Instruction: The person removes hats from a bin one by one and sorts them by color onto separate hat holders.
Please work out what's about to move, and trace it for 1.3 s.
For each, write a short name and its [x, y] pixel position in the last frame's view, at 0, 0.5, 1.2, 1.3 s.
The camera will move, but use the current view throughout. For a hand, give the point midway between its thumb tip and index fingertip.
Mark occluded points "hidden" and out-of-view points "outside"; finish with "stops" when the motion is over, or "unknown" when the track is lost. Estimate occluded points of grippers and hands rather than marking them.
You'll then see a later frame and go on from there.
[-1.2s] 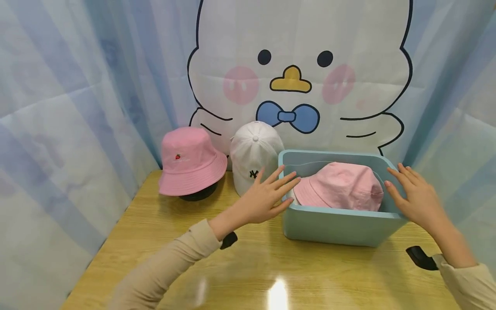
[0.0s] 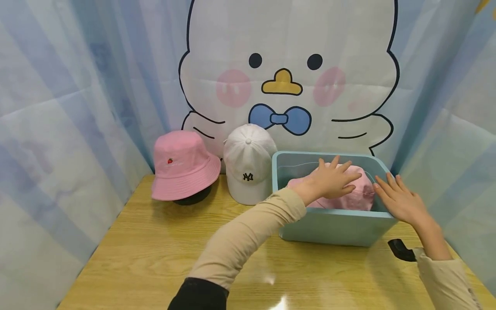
light pink bucket hat: [343, 194] [338, 191] [332, 163] [330, 152]
left hand: [358, 181] [349, 182] [331, 134] [326, 122]

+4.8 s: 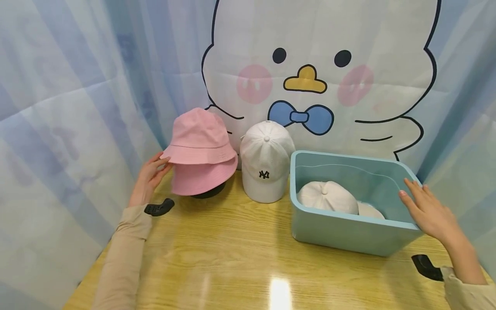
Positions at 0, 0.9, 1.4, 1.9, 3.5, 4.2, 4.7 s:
light pink bucket hat: [199, 139] [199, 147] [198, 147] [197, 146] [199, 156] stops
left hand: [168, 153] [169, 166] [163, 159] [168, 162] [166, 170] [220, 149] [296, 153]
right hand: [402, 186] [397, 181] [244, 174] [231, 159] unknown

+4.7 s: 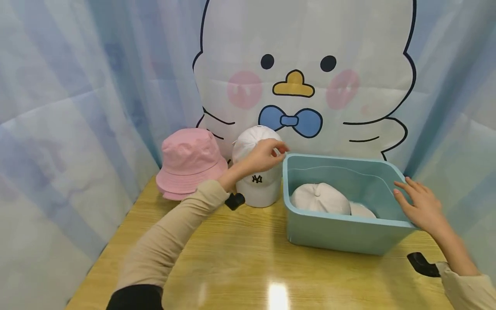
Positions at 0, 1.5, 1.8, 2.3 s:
white Colorado baseball cap: [327, 201] [331, 201] [324, 190] [294, 146]
left hand: [287, 155] [325, 187] [327, 166] [296, 107]

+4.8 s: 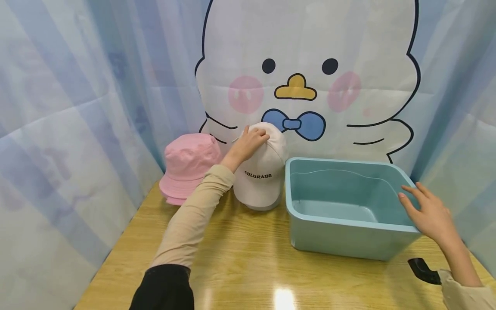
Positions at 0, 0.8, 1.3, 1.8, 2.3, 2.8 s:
left hand: [264, 141] [241, 150] [243, 149] stops
right hand: [400, 190] [366, 165] [291, 144] [278, 149] [275, 152] [278, 147]

